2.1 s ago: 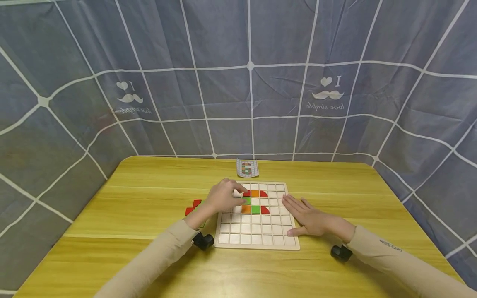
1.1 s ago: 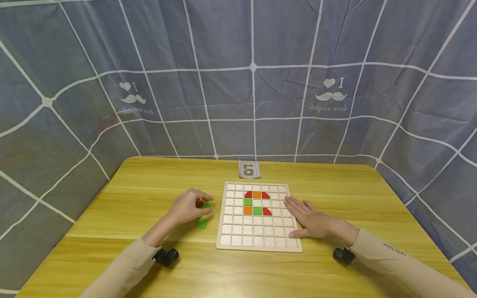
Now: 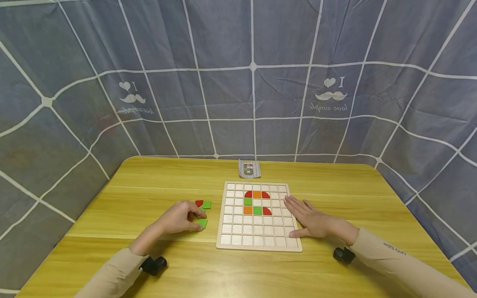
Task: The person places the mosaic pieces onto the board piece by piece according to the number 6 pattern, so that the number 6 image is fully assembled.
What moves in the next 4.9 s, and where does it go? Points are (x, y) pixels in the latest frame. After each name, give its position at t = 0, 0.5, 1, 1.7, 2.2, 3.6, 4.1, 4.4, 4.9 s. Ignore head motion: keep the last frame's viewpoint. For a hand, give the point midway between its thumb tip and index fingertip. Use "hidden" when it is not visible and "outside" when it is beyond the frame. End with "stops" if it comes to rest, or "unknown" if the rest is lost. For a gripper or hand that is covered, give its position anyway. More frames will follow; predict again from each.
green square mosaic tile: (203, 223) (202, 224) (202, 224) (211, 219) (226, 215) (256, 212) (261, 215) (264, 217) (268, 218)
left hand: (200, 225) (198, 226) (198, 227) (207, 222) (223, 218) (253, 215) (258, 217) (262, 218) (266, 220)

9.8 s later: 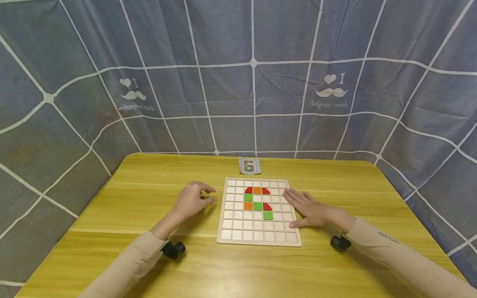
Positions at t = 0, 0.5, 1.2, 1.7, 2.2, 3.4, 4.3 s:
red quarter-circle mosaic tile: hidden hidden (192, 206) (191, 208) (190, 208) (202, 205) (239, 204)
left hand: (212, 197) (196, 199) (190, 207) (188, 210) (188, 210) (199, 207) (236, 207)

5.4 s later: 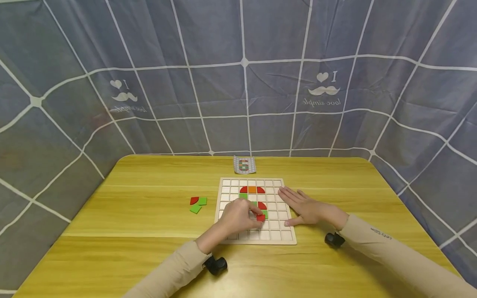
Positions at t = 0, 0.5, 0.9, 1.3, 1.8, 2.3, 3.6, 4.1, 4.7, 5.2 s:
left hand: (259, 221) (261, 227) (262, 226) (263, 226) (262, 226) (262, 225) (256, 220) (232, 208) (204, 202) (200, 202)

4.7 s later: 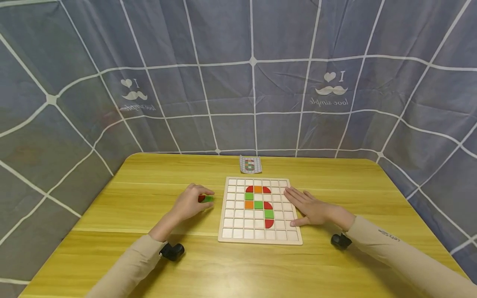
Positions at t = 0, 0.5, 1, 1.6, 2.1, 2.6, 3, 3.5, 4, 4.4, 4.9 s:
green square mosaic tile: (208, 199) (209, 200) (209, 199) (209, 201) (212, 199) (218, 202) (230, 209) (244, 214) (255, 218) (258, 221) (259, 222)
left hand: (210, 200) (206, 201) (204, 201) (205, 202) (206, 201) (213, 204) (226, 212) (240, 217) (251, 220) (254, 223) (256, 224)

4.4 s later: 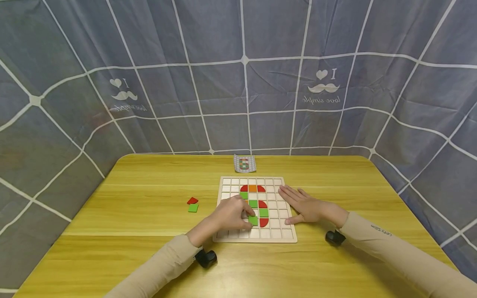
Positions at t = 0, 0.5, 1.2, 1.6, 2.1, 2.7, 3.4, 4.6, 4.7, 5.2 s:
left hand: (249, 223) (251, 223) (251, 225) (251, 225) (250, 223) (234, 212) (198, 201) (193, 197) stops

